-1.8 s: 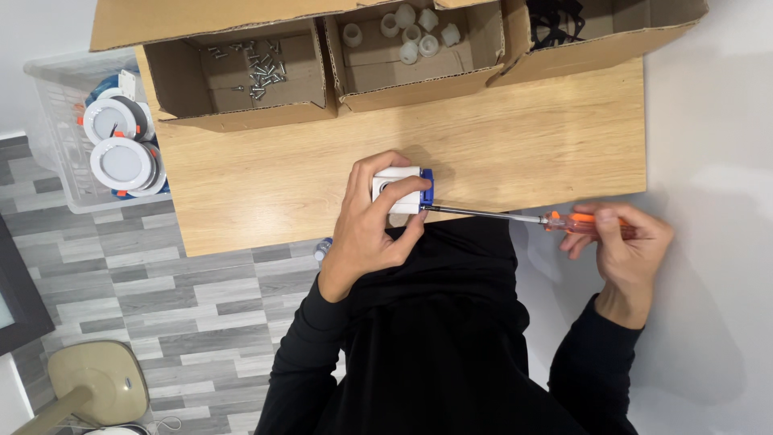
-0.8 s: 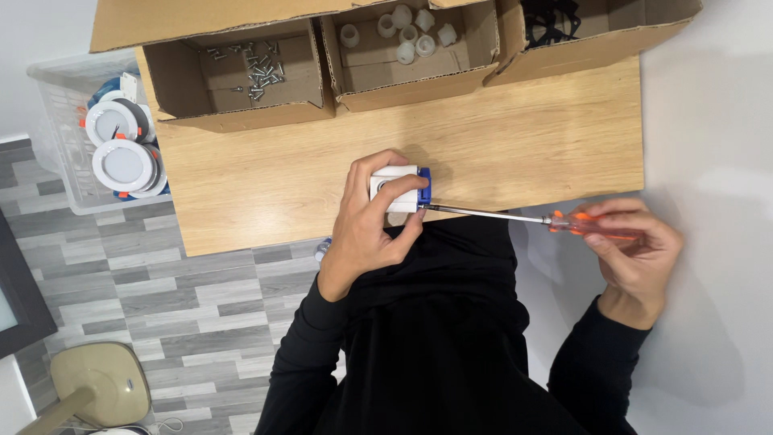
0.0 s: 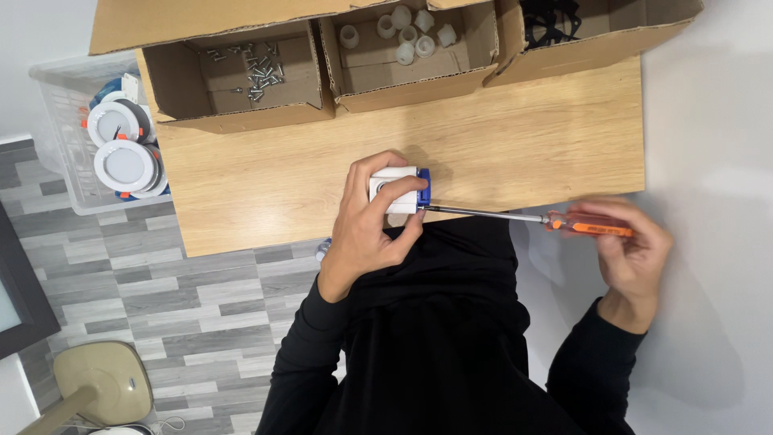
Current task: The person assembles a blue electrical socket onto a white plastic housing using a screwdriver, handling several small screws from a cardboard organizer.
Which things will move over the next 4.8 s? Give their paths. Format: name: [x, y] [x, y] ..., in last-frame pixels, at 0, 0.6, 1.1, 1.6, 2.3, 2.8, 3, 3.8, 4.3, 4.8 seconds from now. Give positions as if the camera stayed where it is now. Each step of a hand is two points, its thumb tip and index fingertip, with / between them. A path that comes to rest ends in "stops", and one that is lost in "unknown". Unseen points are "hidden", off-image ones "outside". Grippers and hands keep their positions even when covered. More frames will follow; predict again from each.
orange-handled screwdriver: [545, 219] [542, 221] [546, 220] [563, 222] [575, 218] [582, 219] [577, 217] [561, 217] [551, 218] [548, 222]
white plastic housing: [394, 190] [393, 190] [394, 190] [393, 190] [393, 190] [396, 192] [397, 193] [399, 202] stops
blue electrical socket: [424, 188] [424, 188] [424, 188] [424, 188] [424, 188] [427, 190] [428, 190] [429, 204] stops
small silver screw: [422, 208] [422, 209] [422, 208] [432, 210] [269, 79] hidden hidden hidden hidden hidden
left hand: [419, 206]/[422, 181] [419, 205]/[422, 182] [420, 206]/[423, 180] [435, 222]/[435, 202] [279, 83]/[255, 93] [429, 223]/[402, 153] [434, 217]/[410, 170] [429, 226]/[410, 230] [429, 226]/[409, 232] [432, 228]/[425, 188]
right hand: [594, 227]/[587, 210] [590, 233]/[588, 209] [578, 239]/[595, 233] [595, 241]/[620, 241] [612, 238]/[630, 227] [646, 220]/[634, 213] [643, 220]/[632, 214] [629, 223]/[623, 216] [619, 224]/[613, 215] [603, 222]/[600, 217]

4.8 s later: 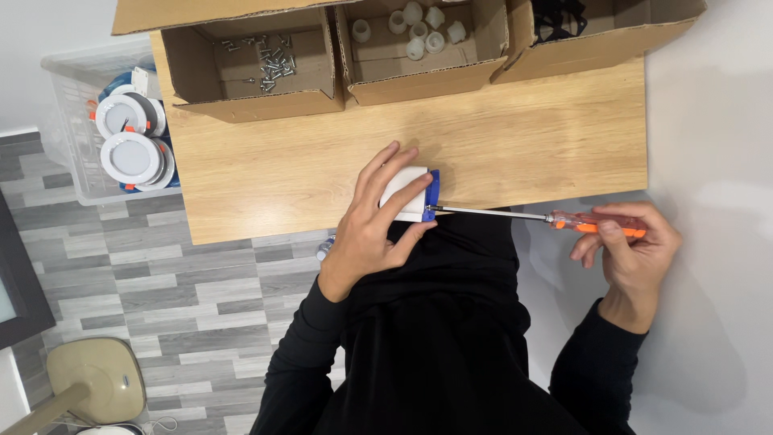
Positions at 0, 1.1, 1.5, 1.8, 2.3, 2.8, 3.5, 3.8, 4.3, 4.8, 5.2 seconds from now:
right hand: [603, 219]/[600, 214] [590, 236]/[599, 225] [585, 224]/[577, 217] [581, 242]/[593, 235] [591, 235]/[591, 225] [585, 231]/[579, 222] [582, 238]/[583, 228] [594, 247]/[589, 221] [586, 242]/[600, 230] [585, 237]/[593, 227] [603, 222]/[578, 220]

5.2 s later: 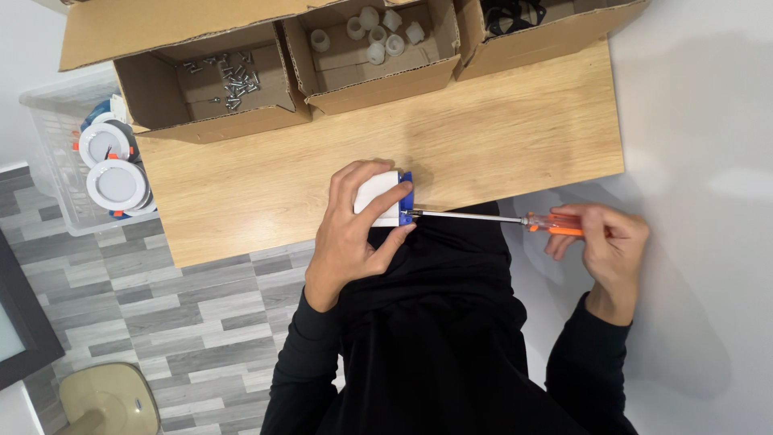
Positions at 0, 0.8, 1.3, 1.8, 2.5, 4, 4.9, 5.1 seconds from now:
orange-handled screwdriver: [525, 221] [534, 223] [542, 227] [548, 224] [557, 220] [542, 217] [533, 217] [533, 217]
small silver screw: [407, 213] [407, 212] [410, 222] [270, 136] hidden hidden hidden hidden
left hand: [414, 220]/[409, 188] [415, 225]/[407, 187] [413, 224]/[412, 216] [279, 133]/[256, 151] [313, 152]/[308, 136] [412, 222]/[406, 208] [409, 220]/[415, 207] [408, 219]/[414, 206]
right hand: [584, 211]/[560, 211] [572, 243]/[585, 244] [582, 245]/[598, 249] [586, 241]/[606, 245] [601, 239]/[611, 231] [607, 229]/[614, 214] [583, 214]/[579, 211] [576, 226]/[587, 210]

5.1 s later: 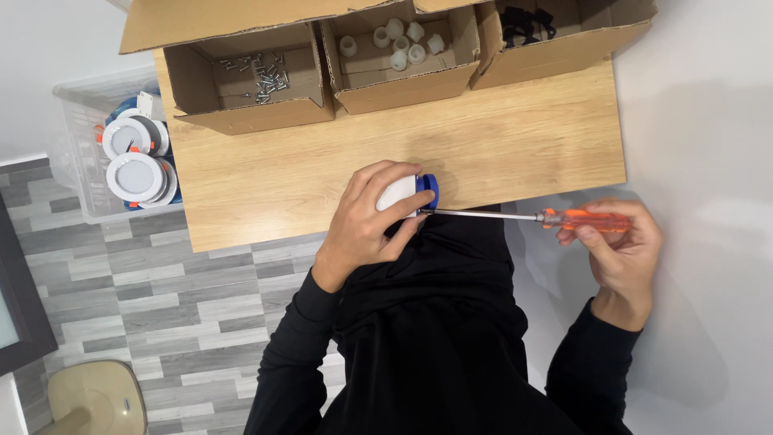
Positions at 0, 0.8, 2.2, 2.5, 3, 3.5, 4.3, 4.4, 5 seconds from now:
right hand: [581, 227]/[592, 212] [583, 228]/[591, 209] [575, 230]/[585, 218] [582, 227]/[575, 211] [574, 234]/[590, 223] [577, 223]/[579, 213] [586, 229]/[586, 220] [587, 229]/[589, 223] [597, 235]/[604, 233]

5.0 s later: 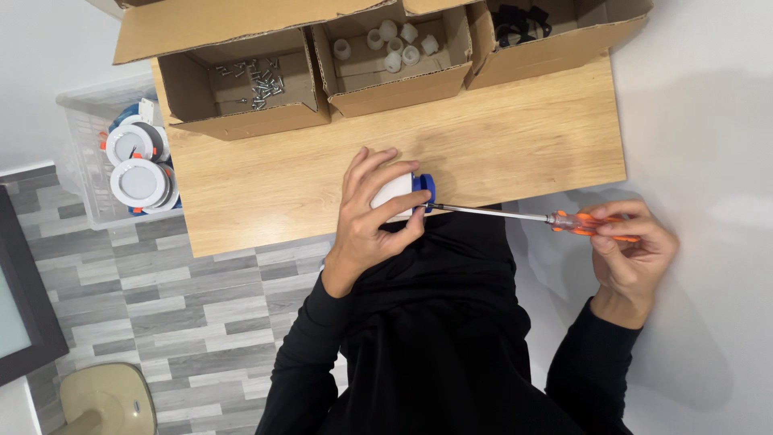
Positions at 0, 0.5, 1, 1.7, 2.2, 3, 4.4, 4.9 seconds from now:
orange-handled screwdriver: [550, 219] [564, 215] [569, 206] [566, 210] [548, 212] [541, 214] [528, 220] [527, 218]
small silver screw: [429, 205] [364, 164] hidden hidden hidden hidden hidden hidden
left hand: [424, 202]/[428, 199] [356, 167]/[359, 161] [291, 123]/[283, 120] [430, 217]/[410, 179] [432, 224]/[413, 201] [425, 217]/[421, 203] [417, 216]/[420, 206] [418, 219]/[421, 209]
right hand: [598, 235]/[604, 233] [609, 233]/[616, 231] [602, 233]/[621, 221] [634, 213]/[635, 207] [615, 215]/[613, 209] [605, 214]/[608, 209] [571, 226]/[574, 214] [570, 219]/[567, 215]

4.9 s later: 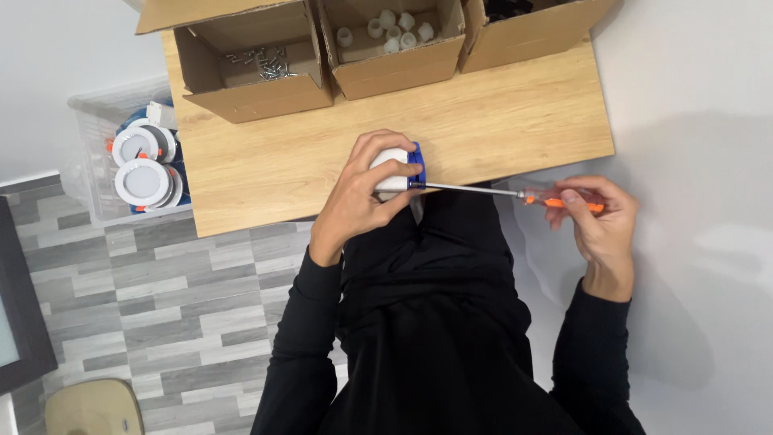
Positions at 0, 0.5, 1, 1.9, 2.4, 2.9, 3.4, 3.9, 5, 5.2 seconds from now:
orange-handled screwdriver: [522, 195] [523, 196] [524, 195] [523, 187] [524, 189] [520, 186] [523, 189] [538, 196] [543, 172] [535, 147]
small silver screw: [413, 185] [416, 180] [418, 173] [413, 180] [411, 181] [410, 179] [410, 179] [415, 175] [261, 45] hidden
left hand: [417, 188]/[420, 175] [417, 195]/[421, 176] [416, 196]/[422, 176] [410, 195]/[423, 174] [405, 191]/[420, 178] [408, 188]/[419, 179] [411, 188]/[421, 182] [420, 183]/[423, 180] [273, 52]/[262, 64] [308, 73]/[291, 91]
right hand: [562, 192]/[559, 189] [573, 184]/[560, 184] [576, 186]/[559, 185] [555, 198]/[574, 179] [560, 194]/[572, 183] [562, 182]/[567, 175] [567, 183]/[569, 177] [584, 207]/[592, 202] [589, 183]/[602, 184] [577, 155]/[588, 155]

